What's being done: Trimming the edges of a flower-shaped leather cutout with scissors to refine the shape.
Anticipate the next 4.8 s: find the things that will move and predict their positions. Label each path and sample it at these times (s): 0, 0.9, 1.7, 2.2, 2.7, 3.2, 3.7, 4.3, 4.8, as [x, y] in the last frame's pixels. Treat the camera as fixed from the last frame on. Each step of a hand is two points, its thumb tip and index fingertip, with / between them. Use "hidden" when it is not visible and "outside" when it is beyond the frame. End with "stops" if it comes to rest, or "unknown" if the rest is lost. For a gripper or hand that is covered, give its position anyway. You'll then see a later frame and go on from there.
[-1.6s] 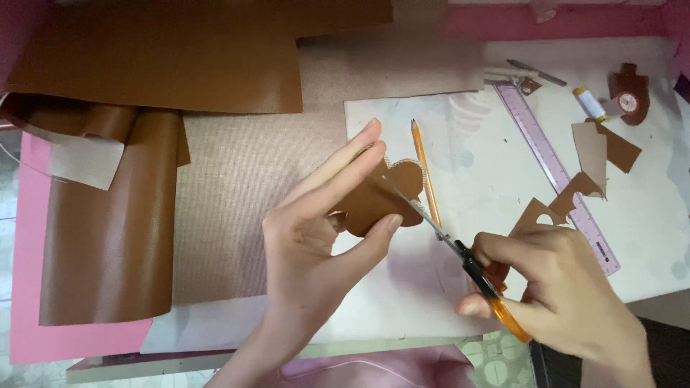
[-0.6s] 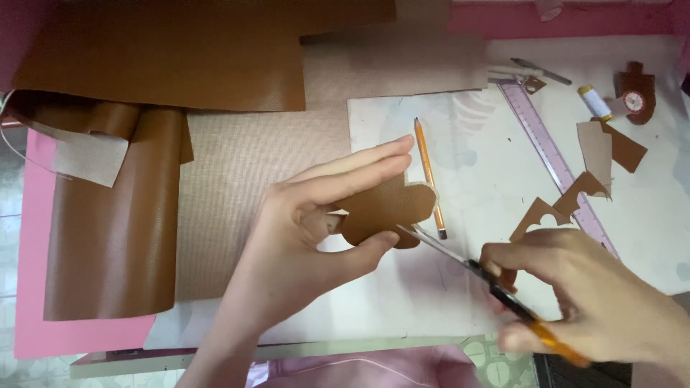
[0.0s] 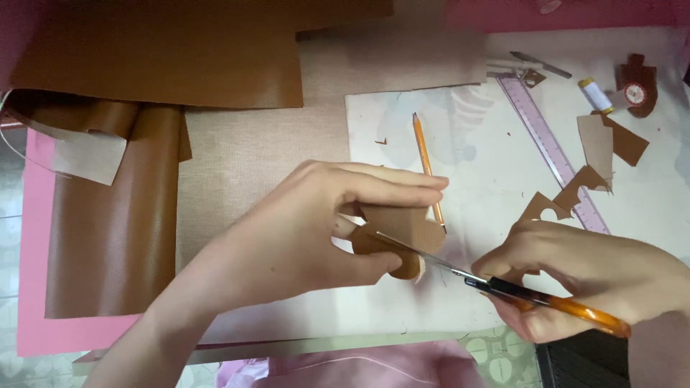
orange and black handled scissors: [483, 285] [481, 296] [480, 297] [569, 207] [554, 189] [506, 184] [537, 198] [459, 177] [474, 177]
brown leather flower cutout stack: [399, 234] [405, 249] [400, 244] [404, 212] [408, 224] [408, 225] [295, 159] [354, 184] [366, 175]
left hand: [394, 266]/[447, 207] [391, 282]/[457, 221] [380, 273]/[451, 223] [408, 237]/[422, 166] [409, 241]/[425, 183] [393, 236]/[409, 184] [289, 173]/[290, 123] [366, 210]/[344, 140] [364, 185]/[378, 164]
right hand: [503, 325]/[536, 319] [503, 353]/[536, 329] [514, 365]/[513, 330] [444, 235]/[485, 238] [449, 241]/[481, 239] [445, 253]/[473, 242] [483, 270]/[513, 248] [381, 211]/[405, 216] [391, 204]/[418, 211]

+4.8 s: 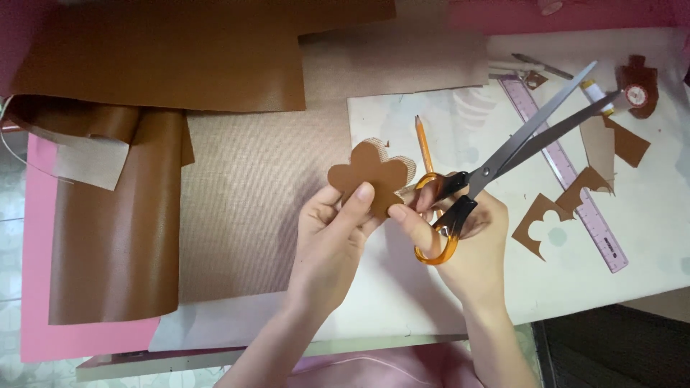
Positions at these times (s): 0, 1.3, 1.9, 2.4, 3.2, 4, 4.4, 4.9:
orange and black handled scissors: [479, 180] [524, 155] [514, 134] [518, 136] [524, 139] [525, 140] [523, 140] [513, 146]
brown leather flower cutout stack: [370, 178] [391, 193] [399, 181] [401, 183] [402, 186] [403, 187] [400, 189] [394, 184]
left hand: [368, 188]/[382, 166] [391, 198]/[399, 184] [387, 202]/[404, 169] [395, 210]/[406, 178] [390, 209]/[407, 182] [389, 211]/[406, 184] [387, 211]/[406, 187] [381, 208]/[397, 178]
right hand: [395, 207]/[422, 213] [429, 188]/[455, 191] [429, 168]/[453, 178] [432, 170]/[457, 177] [436, 174]/[458, 180] [436, 176]/[460, 183] [433, 178]/[458, 185] [433, 189]/[457, 203]

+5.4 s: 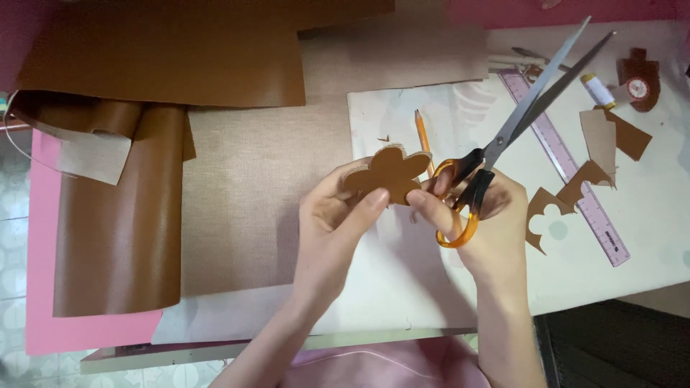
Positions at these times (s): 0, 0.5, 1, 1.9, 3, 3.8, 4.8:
orange and black handled scissors: [494, 151] [445, 183] [406, 205] [435, 224] [470, 224] [527, 142] [529, 145]
brown leather flower cutout stack: [388, 177] [357, 182] [366, 196] [360, 196] [374, 207] [401, 192] [393, 181]
left hand: [383, 192]/[385, 161] [373, 173]/[364, 173] [383, 182]/[362, 205] [384, 190]/[359, 197] [402, 210]/[391, 204] [422, 205]/[412, 185] [387, 163]/[381, 170]
right hand: [409, 192]/[439, 199] [422, 219]/[414, 232] [394, 266]/[372, 245] [419, 273]/[458, 257] [468, 284]/[509, 249] [428, 177]/[452, 179] [429, 174]/[453, 182]

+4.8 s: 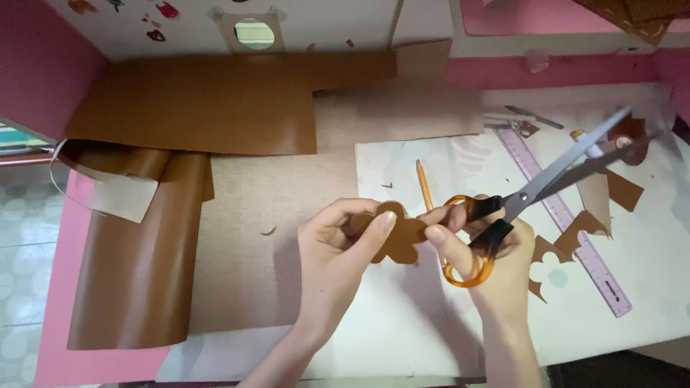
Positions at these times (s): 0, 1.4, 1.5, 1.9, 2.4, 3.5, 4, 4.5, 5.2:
orange and black handled scissors: [515, 205] [536, 187] [534, 187] [496, 207] [522, 197] [494, 214] [534, 215] [506, 199] [515, 202]
brown leather flower cutout stack: [395, 233] [406, 211] [406, 212] [383, 197] [400, 217] [399, 254] [412, 229] [403, 216] [410, 225]
left hand: [389, 217]/[384, 223] [407, 240]/[417, 268] [405, 239]/[411, 271] [376, 223]/[362, 272] [393, 247]/[393, 275] [399, 243]/[403, 224] [413, 253]/[419, 230] [403, 237]/[390, 244] [391, 214]/[396, 202]
right hand: [428, 228]/[450, 234] [441, 215]/[469, 222] [440, 216]/[469, 221] [501, 245]/[468, 269] [438, 230]/[450, 225] [426, 250]/[441, 252] [449, 235]/[458, 241] [438, 225]/[459, 236] [441, 225]/[453, 229]

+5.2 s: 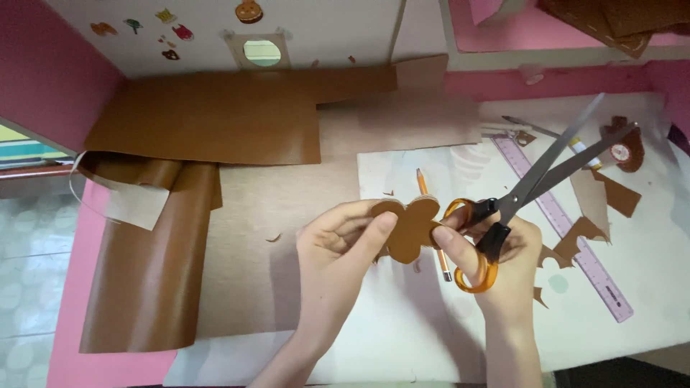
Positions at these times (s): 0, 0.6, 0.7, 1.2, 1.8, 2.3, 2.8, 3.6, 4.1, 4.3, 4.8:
orange and black handled scissors: [508, 206] [506, 210] [510, 205] [506, 192] [496, 179] [483, 177] [466, 171] [454, 280] [458, 286] [461, 290] [539, 208]
brown leather flower cutout stack: [408, 228] [405, 235] [405, 237] [417, 246] [412, 231] [409, 224] [397, 224] [392, 215] [402, 229] [403, 231] [378, 222]
left hand: [389, 217]/[394, 206] [384, 223]/[388, 213] [382, 226]/[386, 215] [396, 233]/[398, 223] [379, 220]/[388, 197] [400, 248]/[414, 220] [397, 249]/[405, 213] [390, 246]/[402, 204] [395, 260]/[414, 219] [397, 269]/[411, 220] [374, 256]/[374, 209]
right hand: [438, 229]/[449, 233] [435, 238]/[446, 241] [442, 242]/[446, 234] [435, 218]/[454, 238] [434, 209]/[444, 209] [426, 202]/[443, 212] [416, 202]/[430, 212] [479, 317]/[472, 340] [484, 323]/[471, 331] [490, 334]/[484, 343] [467, 261]/[464, 256]

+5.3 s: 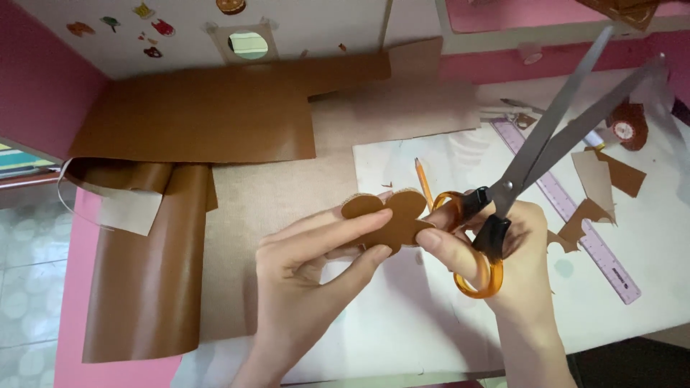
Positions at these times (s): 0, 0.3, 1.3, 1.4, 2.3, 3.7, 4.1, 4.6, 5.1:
orange and black handled scissors: [502, 195] [501, 192] [454, 276] [456, 280] [463, 287] [466, 297] [476, 286] [473, 289] [459, 287]
brown leather flower cutout stack: [388, 220] [390, 221] [386, 218] [389, 223] [397, 228] [402, 232] [401, 231] [394, 226] [388, 210]
left hand: [387, 251]/[386, 216] [394, 250]/[396, 213] [386, 255]/[399, 206] [390, 260]/[404, 214] [397, 271]/[409, 217] [400, 269]/[422, 223] [396, 274]/[416, 217] [395, 267]/[411, 208] [391, 250]/[391, 189]
right hand: [422, 233]/[436, 233] [427, 234]/[447, 245] [484, 320]/[485, 325] [484, 328]/[493, 330] [491, 335]/[479, 332] [499, 355]/[485, 338] [521, 334]/[479, 292] [493, 352]/[532, 321] [474, 356]/[433, 316]

